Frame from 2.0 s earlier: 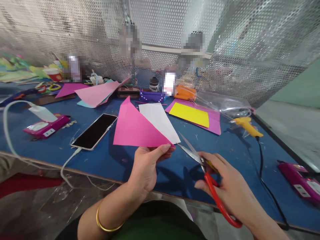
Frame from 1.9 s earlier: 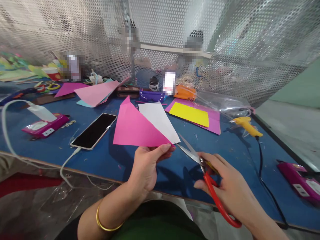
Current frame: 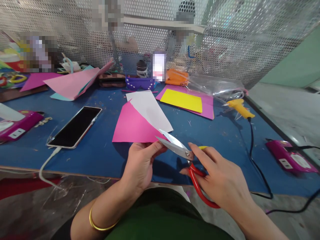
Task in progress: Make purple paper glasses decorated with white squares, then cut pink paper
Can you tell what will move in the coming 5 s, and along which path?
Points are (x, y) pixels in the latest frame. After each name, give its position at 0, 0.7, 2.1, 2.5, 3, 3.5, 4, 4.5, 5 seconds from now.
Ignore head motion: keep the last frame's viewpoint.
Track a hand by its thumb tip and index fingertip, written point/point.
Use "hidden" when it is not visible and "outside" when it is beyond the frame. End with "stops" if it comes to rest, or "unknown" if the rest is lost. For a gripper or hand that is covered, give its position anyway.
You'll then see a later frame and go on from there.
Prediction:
bright pink paper triangle: (134, 127) (136, 127) (139, 125) (132, 123) (129, 122) (130, 122) stops
left hand: (166, 139)/(163, 134) (167, 140)/(163, 132) (169, 140)/(165, 136) (160, 134)/(159, 133) (164, 137)/(161, 137) (164, 137)/(161, 136) (164, 138)/(162, 140) (167, 140)/(165, 142) (168, 140)/(165, 142)
right hand: (185, 167)/(190, 145) (186, 167)/(191, 145) (186, 170)/(188, 149) (184, 174)/(190, 150) (185, 174)/(191, 149) (187, 172)/(189, 150) (188, 172)/(190, 149) (186, 174)/(189, 150) (187, 175)/(188, 150)

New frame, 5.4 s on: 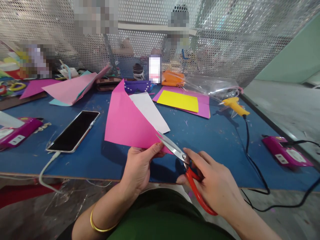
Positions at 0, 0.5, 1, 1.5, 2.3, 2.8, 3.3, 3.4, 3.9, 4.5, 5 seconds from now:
bright pink paper triangle: (129, 123) (131, 124) (135, 124) (138, 124) (127, 123) (131, 125) (132, 125) (132, 125) (135, 126) (138, 129) (138, 129)
left hand: (165, 142)/(162, 142) (165, 143)/(163, 142) (169, 144)/(166, 144) (161, 139)/(162, 139) (155, 136)/(151, 135) (158, 138)/(153, 137) (158, 138)/(152, 136) (158, 138)/(152, 136) (159, 139)/(156, 134) (161, 141)/(157, 136) (160, 143)/(157, 138)
right hand: (184, 170)/(184, 149) (182, 172)/(184, 149) (182, 172)/(184, 149) (181, 174)/(185, 149) (181, 170)/(183, 149) (177, 174)/(183, 149) (180, 172)/(183, 151) (182, 172)/(184, 151) (182, 169)/(182, 151) (179, 170)/(183, 152) (179, 171)/(182, 152)

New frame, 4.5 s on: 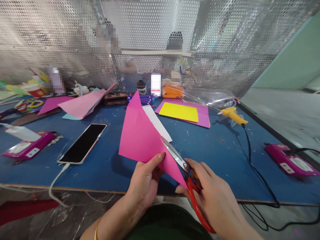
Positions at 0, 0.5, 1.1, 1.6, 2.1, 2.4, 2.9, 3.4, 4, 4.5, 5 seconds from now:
bright pink paper triangle: (143, 140) (143, 140) (144, 141) (144, 143) (144, 142) (155, 145) (156, 153) (159, 159) (157, 161) stops
scissors with red and yellow handles: (189, 175) (189, 176) (189, 175) (188, 174) (188, 174) (194, 174) (207, 178) (205, 181) (200, 184) (199, 184) (198, 183)
left hand: (165, 151)/(161, 147) (163, 153)/(161, 148) (165, 153)/(161, 147) (165, 154)/(162, 149) (166, 154)/(163, 152) (153, 156)/(153, 157) (142, 140)/(143, 134) (153, 152)/(153, 148) (152, 156)/(152, 152) stops
right hand: (183, 180)/(185, 161) (183, 181)/(184, 161) (190, 180)/(184, 161) (192, 178)/(184, 160) (191, 178)/(183, 159) (199, 177)/(189, 159) (215, 180)/(197, 163) (210, 185)/(196, 165) (212, 189)/(193, 168) (205, 190)/(191, 167) (201, 186)/(190, 166)

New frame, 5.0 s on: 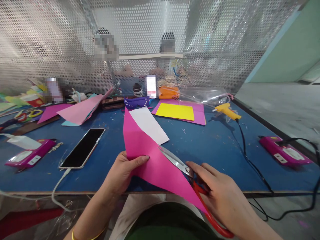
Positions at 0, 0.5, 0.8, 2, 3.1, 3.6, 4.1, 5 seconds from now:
bright pink paper triangle: (155, 162) (156, 163) (157, 164) (158, 167) (159, 171) (158, 167) (159, 170) (152, 151)
scissors with red and yellow handles: (194, 179) (194, 177) (195, 178) (191, 177) (190, 177) (194, 176) (190, 175) (203, 138)
left hand: (150, 156)/(150, 152) (150, 157)/(151, 153) (151, 157)/(152, 153) (154, 160)/(152, 157) (154, 164)/(154, 159) (154, 160)/(153, 156) (155, 163)/(154, 158) (146, 150)/(147, 143)
right hand: (197, 181)/(187, 163) (199, 182)/(187, 163) (201, 182)/(187, 163) (191, 180)/(184, 163) (190, 179)/(183, 162) (194, 180)/(185, 162) (191, 178)/(183, 161) (202, 141)/(203, 133)

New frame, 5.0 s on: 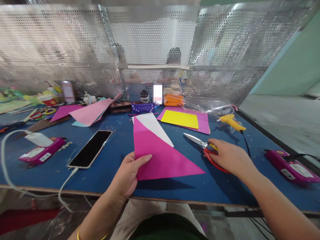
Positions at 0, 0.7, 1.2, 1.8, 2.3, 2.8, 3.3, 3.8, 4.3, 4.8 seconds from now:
bright pink paper triangle: (158, 157) (176, 174) (175, 174) (174, 171) (175, 177) (168, 172) (168, 175) (168, 174) (172, 181) (171, 181)
scissors with red and yellow handles: (208, 147) (218, 154) (218, 154) (218, 154) (218, 154) (209, 151) (208, 151) (211, 150) (202, 176) (200, 180)
left hand: (153, 154)/(153, 148) (168, 164)/(169, 160) (168, 164)/(168, 163) (168, 162)/(169, 159) (169, 152)/(170, 149) (159, 149)/(159, 144) (161, 152)/(159, 144) (162, 154)/(160, 146) (164, 156)/(161, 153) (163, 157)/(158, 154)
right hand: (207, 150)/(208, 142) (174, 147)/(176, 152) (176, 145)/(182, 151) (175, 148)/(176, 152) (180, 145)/(179, 150) (225, 158)/(213, 144) (226, 161)/(211, 147) (214, 161)/(206, 144) (205, 189)/(193, 169) (206, 190)/(191, 171)

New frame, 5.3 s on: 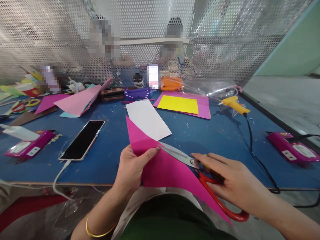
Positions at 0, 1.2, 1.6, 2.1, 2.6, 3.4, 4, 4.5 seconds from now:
bright pink paper triangle: (167, 170) (160, 134) (161, 125) (166, 125) (168, 120) (162, 115) stops
scissors with red and yellow handles: (201, 169) (210, 131) stops
left hand: (160, 146)/(154, 145) (156, 115)/(154, 110) (154, 104)/(152, 102) (145, 104)/(149, 103) (142, 105)/(142, 101) (146, 106)/(147, 106) (148, 108)/(148, 106) (147, 105)/(148, 104)
right hand: (205, 173)/(190, 155) (209, 117)/(205, 120) (171, 118)/(181, 124) (181, 116)/(189, 124) (192, 105)/(194, 109) (204, 95)/(203, 100) (192, 106)/(194, 107) (193, 105)/(194, 108)

